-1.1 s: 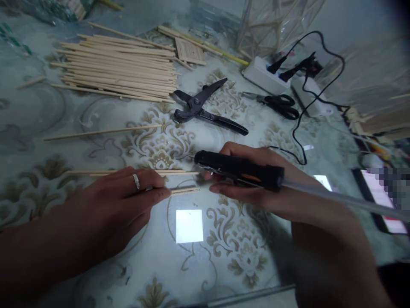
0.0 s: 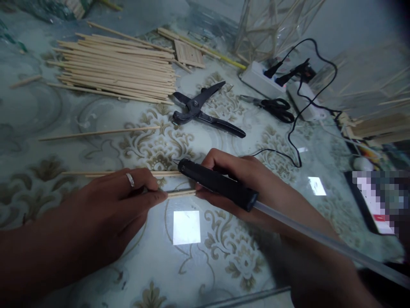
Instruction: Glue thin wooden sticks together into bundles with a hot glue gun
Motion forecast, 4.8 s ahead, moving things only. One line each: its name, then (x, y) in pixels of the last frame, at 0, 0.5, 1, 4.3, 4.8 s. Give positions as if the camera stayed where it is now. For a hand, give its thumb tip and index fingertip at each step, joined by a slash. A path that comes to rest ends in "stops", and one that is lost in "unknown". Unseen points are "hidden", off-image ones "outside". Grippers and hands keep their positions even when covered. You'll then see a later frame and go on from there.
black hot glue gun: (218, 183) (217, 184) (215, 186) (228, 175) (214, 189)
small bundle of thin wooden sticks: (170, 194) (161, 195) (158, 197) (169, 193) (168, 194)
left hand: (144, 196)/(165, 207) (147, 191)/(149, 213) (145, 188)/(148, 208) unknown
right hand: (202, 199)/(208, 190) (202, 198)/(207, 189) (206, 199)/(212, 190) (206, 189)/(216, 181) (204, 196)/(214, 189)

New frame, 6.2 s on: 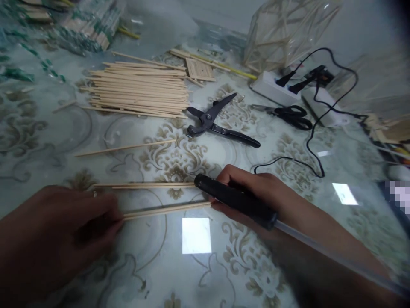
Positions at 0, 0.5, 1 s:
black hot glue gun: (234, 200) (237, 198) (250, 193)
right hand: (215, 201)/(227, 204) (213, 208)/(225, 199) (202, 205)/(230, 208)

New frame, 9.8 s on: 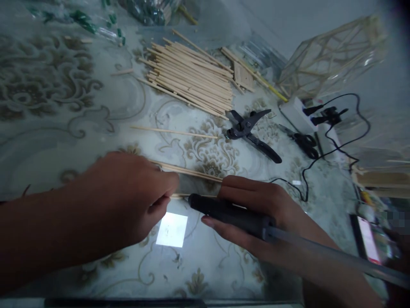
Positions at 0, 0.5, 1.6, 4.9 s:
black hot glue gun: (231, 215) (219, 213) (213, 210) (258, 214)
small bundle of thin wooden sticks: (178, 196) (167, 196) (167, 196) hidden
left hand: (156, 189)/(153, 203) (150, 193)/(144, 201) (149, 198)/(143, 202) unknown
right hand: (201, 213)/(221, 225) (190, 211)/(210, 222) (181, 208)/(192, 217) (225, 208)/(244, 219)

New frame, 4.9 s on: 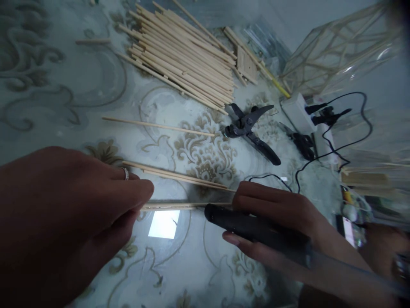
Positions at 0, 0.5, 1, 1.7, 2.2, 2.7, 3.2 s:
black hot glue gun: (258, 231) (294, 225) (292, 224) (266, 229) (273, 230) (321, 233) (381, 195)
small bundle of thin wooden sticks: hidden hidden (188, 205) (193, 207) (191, 206) (199, 209) (196, 209)
thin wooden stick: hidden (174, 176) (174, 176) (177, 174) (184, 177) (189, 180) (191, 181)
right hand: (218, 221)/(240, 235) (244, 223)/(257, 220) (252, 214)/(260, 218) (243, 214)/(247, 219) (234, 216)/(241, 219) (250, 215)/(263, 215) (331, 186)/(317, 190)

